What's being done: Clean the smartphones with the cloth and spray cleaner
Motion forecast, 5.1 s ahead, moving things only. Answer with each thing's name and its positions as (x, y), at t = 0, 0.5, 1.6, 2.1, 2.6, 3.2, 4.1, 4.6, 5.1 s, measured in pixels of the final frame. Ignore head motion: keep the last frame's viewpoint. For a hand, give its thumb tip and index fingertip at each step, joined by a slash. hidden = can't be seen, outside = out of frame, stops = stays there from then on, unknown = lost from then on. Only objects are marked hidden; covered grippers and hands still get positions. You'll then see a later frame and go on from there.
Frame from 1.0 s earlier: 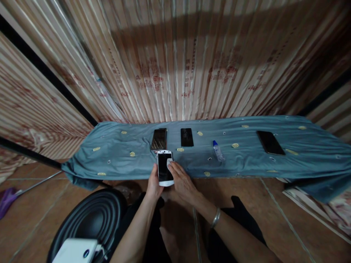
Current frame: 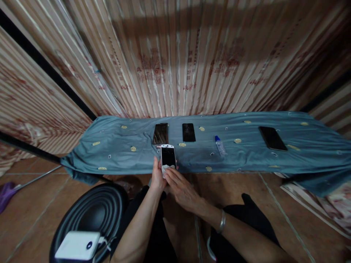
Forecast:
white smartphone: (168, 160) (178, 166) (177, 162) (172, 160) (168, 159) (170, 157) (178, 158) (183, 169) (180, 165)
small grey cleaning cloth: (167, 169) (179, 150) (183, 152) (179, 159) (176, 166) (172, 167) (174, 162) (182, 161) (189, 161)
left hand: (156, 156)/(169, 156) (171, 155)/(182, 154) (166, 156)/(179, 153) (161, 153)/(172, 152) (156, 152)/(169, 152) (155, 153)/(171, 152) (168, 155)/(179, 157) (180, 161)/(186, 158) unknown
right hand: (174, 185)/(162, 173) (181, 166)/(173, 153) (186, 162)/(182, 148) (184, 172)/(177, 158) (182, 180)/(173, 167) (177, 185)/(165, 174) (178, 176)/(170, 165) (187, 161)/(180, 151) (192, 157)/(187, 150)

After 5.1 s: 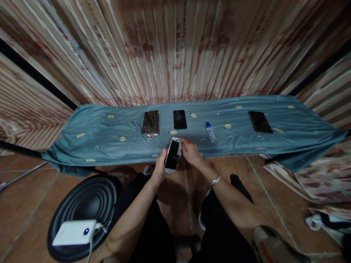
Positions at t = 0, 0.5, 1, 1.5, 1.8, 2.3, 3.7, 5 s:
white smartphone: (170, 153) (167, 149) (160, 145) (162, 144) (166, 140) (179, 125) (179, 120) (179, 119)
small grey cleaning cloth: (179, 148) (174, 151) (167, 163) (168, 159) (171, 155) (180, 138) (181, 130) (183, 137)
right hand: (183, 145)/(177, 138) (177, 149)/(171, 149) (167, 159)/(166, 160) (169, 158)/(168, 158) (172, 153)/(172, 153) (181, 135)/(183, 137) (186, 131)/(183, 126) (186, 129)/(181, 132)

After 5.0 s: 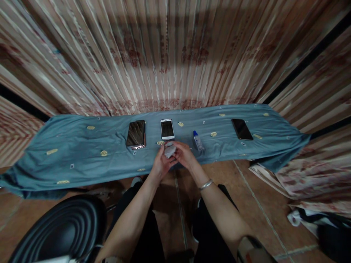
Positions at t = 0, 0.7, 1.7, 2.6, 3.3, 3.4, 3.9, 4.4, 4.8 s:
small grey cleaning cloth: (170, 150) (169, 156) (163, 158) (156, 155) (154, 155) (154, 156) (154, 158) stops
clear spray bottle with blue cap: (198, 142) (198, 142) (197, 139) (175, 157) (167, 162) (166, 162) (166, 162) (166, 164) (169, 165)
left hand: (164, 143)/(172, 147) (167, 155)/(164, 153) (161, 155)/(160, 153) (155, 152)/(156, 151) (153, 152)/(152, 151) (153, 152)/(152, 152) (154, 156)/(154, 154) (157, 157)/(157, 154) (157, 157)/(157, 155)
right hand: (173, 142)/(168, 144) (167, 151)/(166, 148) (194, 141)/(196, 138) (174, 152)/(167, 154) (164, 163)/(162, 152) (164, 163)/(161, 148) (166, 164)/(160, 152) stops

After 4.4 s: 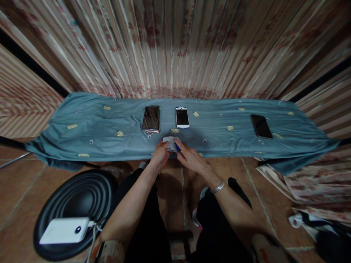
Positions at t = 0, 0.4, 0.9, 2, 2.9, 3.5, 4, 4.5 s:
small grey cleaning cloth: (171, 144) (170, 144) (169, 145) (171, 148) (181, 142) (182, 142) (188, 142) (190, 145)
clear spray bottle with blue cap: (180, 150) (184, 151) (182, 151) (210, 135) stops
large black smartphone: (151, 118) (151, 118) (151, 118) (151, 118) (152, 117) (153, 119) (176, 141) (177, 144)
left hand: (171, 142)/(172, 140) (171, 143)/(172, 141) (171, 144)/(171, 141) (168, 143)/(168, 141) (159, 129)/(142, 113) (159, 130)/(142, 115) (179, 157)/(164, 136) (166, 147)/(161, 140)
right hand: (179, 154)/(173, 139) (179, 151)/(174, 139) (177, 151)/(171, 142) (172, 144)/(171, 145) (183, 139)/(182, 139) (185, 137)/(184, 137) (185, 134)/(186, 137) (185, 136)/(187, 139)

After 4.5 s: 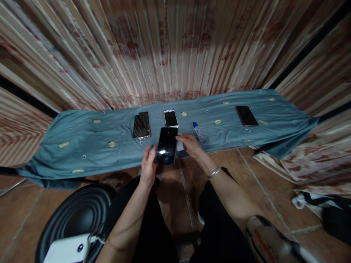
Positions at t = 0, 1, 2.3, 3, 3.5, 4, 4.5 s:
small grey cleaning cloth: (179, 145) (170, 138) (160, 142) (167, 137) (163, 144) (163, 149) (161, 156)
large black smartphone: (167, 145) (168, 154) (165, 155) (163, 153) (157, 152) (157, 150) (154, 149)
left hand: (157, 150)/(152, 145) (160, 151)/(167, 146) (155, 150)/(163, 142) (153, 149)/(163, 142) (147, 149)/(158, 142) (146, 148)/(158, 141) (142, 146)/(154, 140)
right hand: (173, 137)/(176, 139) (172, 141)/(167, 137) (160, 157)/(157, 141) (165, 150)/(165, 136) (162, 159)/(161, 143) (163, 166)/(161, 149) (163, 176)/(160, 156)

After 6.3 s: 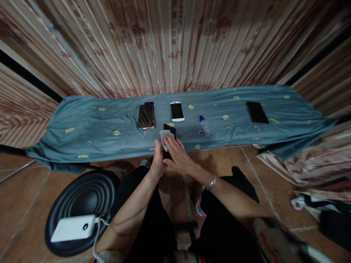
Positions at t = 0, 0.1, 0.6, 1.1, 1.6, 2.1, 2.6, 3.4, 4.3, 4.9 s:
small grey cleaning cloth: (166, 138) (167, 135) (170, 130) (171, 130) (174, 130) (174, 130) (173, 131) (169, 133) (163, 149) (163, 150)
large black smartphone: (169, 142) (170, 144) (172, 148) (172, 149) (171, 146) (166, 144) (168, 144) (167, 148) (164, 140) (162, 139)
left hand: (157, 139)/(169, 133) (159, 139)/(170, 133) (164, 140)/(172, 133) (164, 142)/(173, 135) (161, 140)/(171, 134) (154, 139)/(166, 132) (158, 139)/(169, 132) (156, 140)/(169, 133) (149, 139)/(169, 138) (146, 137)/(161, 132)
right hand: (160, 161)/(163, 138) (162, 156)/(164, 135) (167, 145)/(168, 127) (169, 142)/(170, 127) (171, 140)/(173, 127) (169, 143)/(173, 128) (166, 147)/(172, 127) (159, 156)/(163, 132) (156, 181)/(157, 150) (158, 182)/(157, 153)

